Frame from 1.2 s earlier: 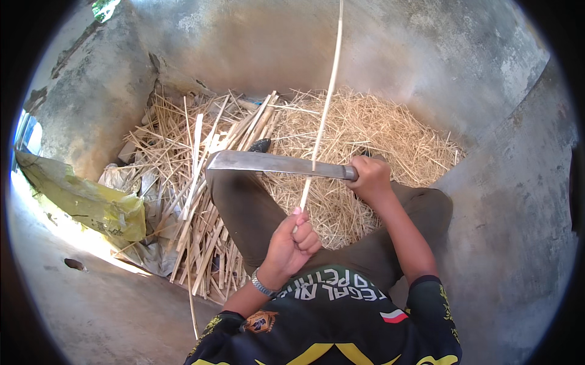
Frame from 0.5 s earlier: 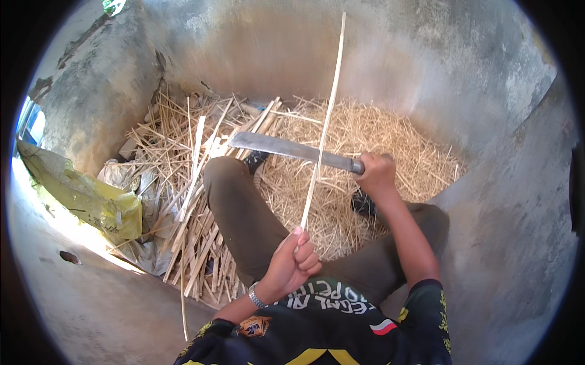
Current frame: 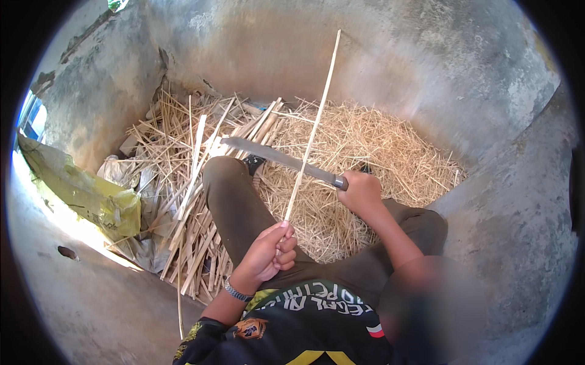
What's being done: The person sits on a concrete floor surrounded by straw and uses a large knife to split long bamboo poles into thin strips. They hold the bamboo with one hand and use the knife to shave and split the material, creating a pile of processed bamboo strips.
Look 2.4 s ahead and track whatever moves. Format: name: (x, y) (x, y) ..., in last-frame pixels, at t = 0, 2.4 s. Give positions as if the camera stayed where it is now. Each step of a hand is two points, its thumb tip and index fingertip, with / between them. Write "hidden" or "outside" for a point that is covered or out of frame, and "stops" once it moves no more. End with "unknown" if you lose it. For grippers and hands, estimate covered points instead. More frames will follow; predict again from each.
long bamboo strip: (308, 151) (305, 70)
right hand: (343, 186)/(349, 186) (321, 198)/(325, 201)

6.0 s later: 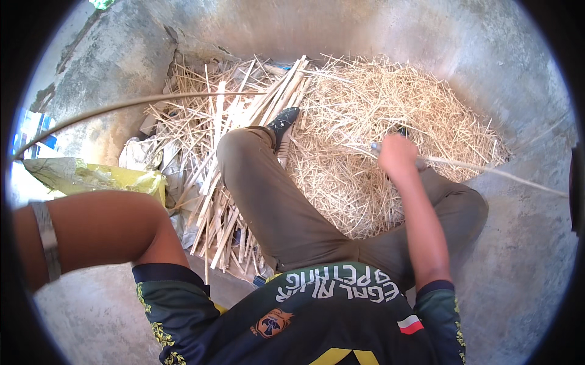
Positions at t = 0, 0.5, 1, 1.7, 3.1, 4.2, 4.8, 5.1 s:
large steel knife: (378, 149) (374, 142) (370, 135) (318, 123) (319, 145) (315, 144) (265, 156) (311, 124)
long bamboo strip: hidden hidden (187, 71) (210, 95) (271, 38) (270, 53) (240, 137) (258, 139)
thin bamboo sliver: (462, 164) (355, 1) (343, 65) stops
right hand: (380, 152)/(387, 156) outside (381, 184)/(386, 188) (317, 185)/(324, 193) (323, 177)/(325, 182) (320, 180)/(324, 185) (316, 186)/(323, 185) (328, 178)/(333, 177)

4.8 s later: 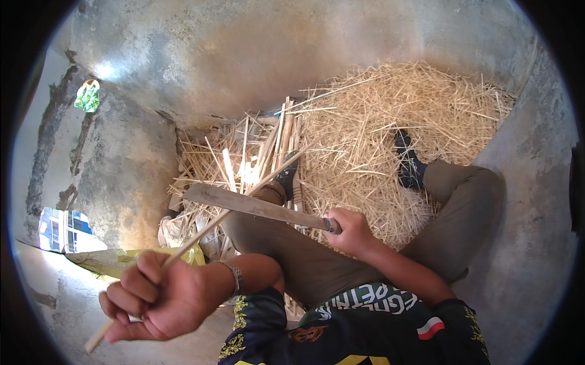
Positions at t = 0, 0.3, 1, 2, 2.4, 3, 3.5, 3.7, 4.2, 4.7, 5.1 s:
large steel knife: (272, 212) (306, 168) (360, 123) (394, 120) (419, 80) (315, 164) (311, 180) (314, 221) (329, 189) (348, 131) (358, 98)
long bamboo strip: (215, 224) (236, 215) (317, 204) (367, 183) (394, 166) (326, 149) (311, 152) (299, 148) (317, 143) (329, 150) (332, 143)
left hand: (111, 339)/(129, 317) outside/(141, 359) (240, 263)/(259, 246) (307, 259)/(321, 231) (311, 255)/(343, 242) (332, 231)/(340, 245) (330, 230)/(334, 246) (326, 232)/(332, 248) (332, 240)/(338, 255) (337, 244)/(341, 259) (334, 262)/(338, 278)
right hand: (326, 225)/(332, 221) (338, 212)/(343, 210) (355, 177)/(354, 171) (364, 164)/(368, 169) (391, 138)/(398, 147) (367, 181)/(377, 181) (371, 184)/(376, 181) (369, 192)/(376, 192) (375, 160)/(385, 159) (387, 135)/(391, 134) (404, 107)/(409, 107)

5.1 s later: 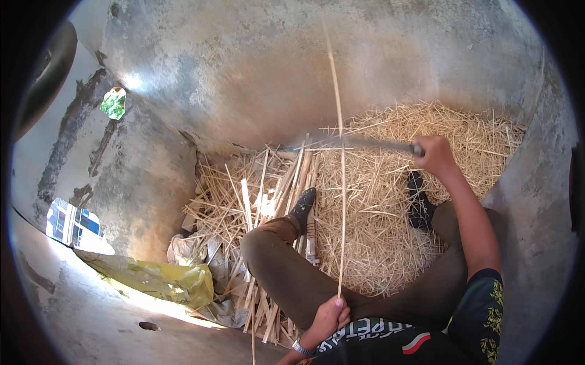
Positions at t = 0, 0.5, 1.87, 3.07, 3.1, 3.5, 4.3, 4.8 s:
large steel knife: (370, 143) (408, 96) (335, 219) (371, 135) (368, 142) (404, 95) (395, 111) (411, 95)
long bamboo strip: (344, 187) (361, 187) (334, 154) (360, 158) (354, 158) (387, 153) (370, 146) (395, 158)
left hand: (339, 297)/(342, 311) (323, 311)/(321, 324) (331, 256)/(336, 268) (345, 275)/(349, 288) (345, 276)/(349, 289) (355, 286)/(355, 298) (351, 289)/(352, 301) (354, 298)/(354, 311)
right hand: (413, 151)/(417, 152) (442, 128)/(446, 129) (383, 203)/(389, 199) (421, 155)/(422, 154) (419, 158)/(420, 156) (439, 136)/(440, 136) (433, 141)/(439, 140) (446, 127)/(452, 127)

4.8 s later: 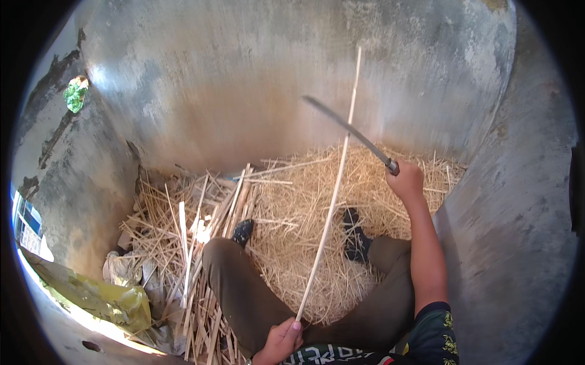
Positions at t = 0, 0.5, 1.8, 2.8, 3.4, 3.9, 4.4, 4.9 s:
large steel knife: (358, 136) (342, 147) (282, 249) (330, 160) (301, 198) (302, 196) (290, 250) (292, 243)
long bamboo strip: (335, 194) (309, 206) (281, 165) (304, 185) (301, 186) (306, 181) (302, 172) (296, 174)
left hand: (297, 324)/(297, 337) (292, 315)/(296, 323) (288, 261)/(291, 259) (304, 275)/(310, 281) (301, 274)/(308, 284) (300, 270)/(304, 290) (298, 273)/(301, 293) (294, 279)/(297, 299)
right hand: (389, 168)/(394, 168) (371, 181)/(375, 181) (330, 224)/(338, 225) (363, 191)/(367, 192) (352, 207)/(356, 204) (352, 206)/(356, 204) (336, 227)/(343, 226) (340, 218)/(346, 219)

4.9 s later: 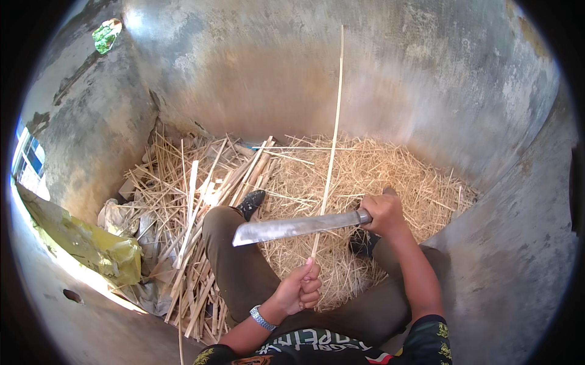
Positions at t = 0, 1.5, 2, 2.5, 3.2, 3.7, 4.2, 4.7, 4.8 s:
large steel knife: (311, 224) (383, 142) (325, 196) (347, 163) (347, 168) (342, 172) (373, 146) (352, 168) (367, 151)
long bamboo strip: (333, 155) (337, 174) (320, 183) (335, 177) (344, 188) (338, 173) (354, 182) (344, 197) (349, 204)
left hand: (307, 260)/(306, 281) (304, 268)/(301, 288) (296, 266)/(295, 286) (299, 271)/(296, 290) (312, 282)/(302, 297) (309, 285)/(300, 298) (314, 292)/(301, 302) (307, 308)/(293, 318) (304, 314)/(288, 323)
right hand: (362, 209)/(369, 211) (400, 182)/(402, 185) (372, 205)/(377, 204) (380, 194)/(386, 194) (389, 187)/(395, 189) (380, 195)/(385, 194) (396, 185)/(398, 188) (391, 191)/(395, 191) (395, 187)/(398, 187)

